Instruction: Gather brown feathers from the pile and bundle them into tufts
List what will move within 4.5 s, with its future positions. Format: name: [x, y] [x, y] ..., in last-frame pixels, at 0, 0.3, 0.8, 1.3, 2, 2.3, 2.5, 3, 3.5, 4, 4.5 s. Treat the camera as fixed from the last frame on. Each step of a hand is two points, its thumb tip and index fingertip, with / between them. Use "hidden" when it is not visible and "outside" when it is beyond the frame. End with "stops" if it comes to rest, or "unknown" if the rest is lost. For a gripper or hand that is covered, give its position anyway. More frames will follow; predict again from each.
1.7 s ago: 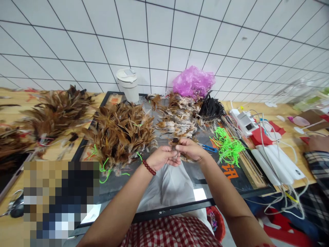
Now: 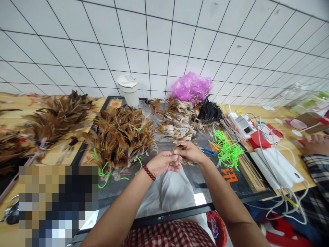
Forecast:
small brown feather tuft: [178, 148] [170, 141] [164, 140] [169, 142] [171, 144] [171, 145] [171, 146] [170, 142] [172, 143] [177, 147] [178, 149]
left hand: [180, 157]/[181, 159] [175, 149]/[175, 151] [169, 145]/[170, 146] [172, 147]/[173, 149] [172, 148]/[173, 149] [173, 148]/[174, 149] [174, 150]/[175, 151] [172, 148]/[172, 148] [173, 148]/[173, 149] [179, 155]/[178, 160] [178, 152]/[180, 155]
right hand: [174, 153]/[175, 154] [179, 125]/[178, 125] [182, 118]/[183, 119] [172, 142]/[174, 144] [173, 145]/[174, 143] [173, 147]/[173, 142] [175, 148]/[172, 141] [173, 155]/[172, 135] [174, 147]/[172, 136] [181, 161]/[177, 158] [176, 150]/[177, 150]

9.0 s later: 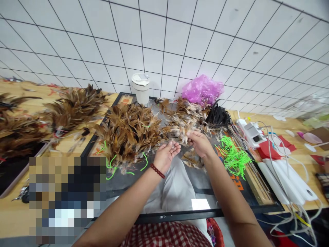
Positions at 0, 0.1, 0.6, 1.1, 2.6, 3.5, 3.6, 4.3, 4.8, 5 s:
small brown feather tuft: [170, 139] [173, 139] [177, 141] [177, 143] [173, 143] [175, 141] [175, 142] [181, 149] [188, 139] [183, 142]
left hand: [174, 142]/[174, 144] [175, 143]/[173, 145] [175, 143]/[174, 144] [178, 146]/[176, 146] [174, 143]/[174, 145] [176, 145]/[176, 146] [177, 145]/[176, 148] [183, 154]/[182, 156] [183, 151]/[181, 144] [181, 148]/[181, 144]
right hand: [187, 133]/[187, 137] [185, 137]/[185, 140] [179, 140]/[180, 144] [178, 141]/[176, 141] [185, 145]/[178, 145] [182, 143]/[181, 141] [179, 145]/[179, 145] [184, 160]/[181, 156] [187, 135]/[189, 142] [182, 138]/[182, 143]

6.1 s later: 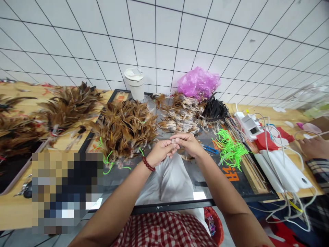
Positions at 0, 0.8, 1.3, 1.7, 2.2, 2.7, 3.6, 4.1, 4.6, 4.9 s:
small brown feather tuft: [174, 143] [173, 140] [171, 139] [169, 145] [178, 125] [171, 146] [151, 129] [153, 132] [167, 134] [168, 140]
left hand: [179, 144]/[178, 148] [175, 140]/[175, 146] [173, 139]/[172, 146] [175, 140]/[173, 147] [180, 125]/[182, 122] [180, 140]/[178, 144] [153, 132]/[157, 136] [155, 132]/[158, 136] [168, 139]/[169, 143] [167, 138]/[169, 143]
right hand: [176, 140]/[171, 138] [176, 134]/[172, 136] [175, 138]/[171, 132] [192, 126]/[192, 128] [191, 129]/[189, 131] [177, 137]/[174, 138] [179, 134]/[173, 133] [176, 137]/[172, 137] [174, 139]/[171, 140] [179, 136]/[177, 131]

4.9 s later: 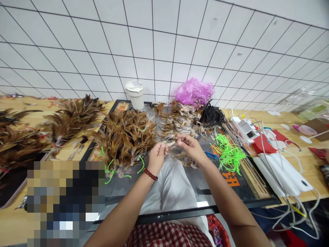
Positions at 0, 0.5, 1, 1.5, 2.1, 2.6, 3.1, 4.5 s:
small brown feather tuft: [167, 147] [171, 147] [172, 154] [168, 153] [169, 152] [168, 152] [174, 152] [173, 151]
left hand: [166, 145]/[168, 150] [168, 145]/[170, 149] [173, 148]/[173, 154] [168, 144]/[169, 150] [169, 145]/[170, 146] [170, 145]/[170, 149] [178, 151]/[178, 154] [176, 150]/[174, 154]
right hand: [178, 143]/[176, 138] [179, 142]/[179, 146] [175, 148]/[173, 148] [170, 150]/[172, 151] [170, 150]/[172, 155] [167, 153]/[171, 156] [176, 158]/[170, 147] [176, 147]/[175, 148]

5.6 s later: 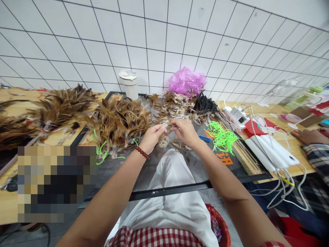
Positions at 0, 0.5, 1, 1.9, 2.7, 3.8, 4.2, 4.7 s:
small brown feather tuft: [163, 135] [163, 135] [166, 137] [166, 136] [156, 128] [166, 130] stops
left hand: [168, 128]/[167, 133] [165, 126]/[165, 131] [168, 126]/[168, 132] [172, 131]/[171, 136] [157, 121]/[158, 126] [167, 127]/[168, 129] [161, 123]/[162, 127] [165, 126]/[164, 130]
right hand: [173, 128]/[169, 125] [173, 123]/[171, 123] [170, 130]/[171, 132] [169, 129]/[167, 129] [171, 133]/[168, 131] [168, 127]/[169, 127] [173, 122]/[173, 125] [169, 126]/[170, 129]

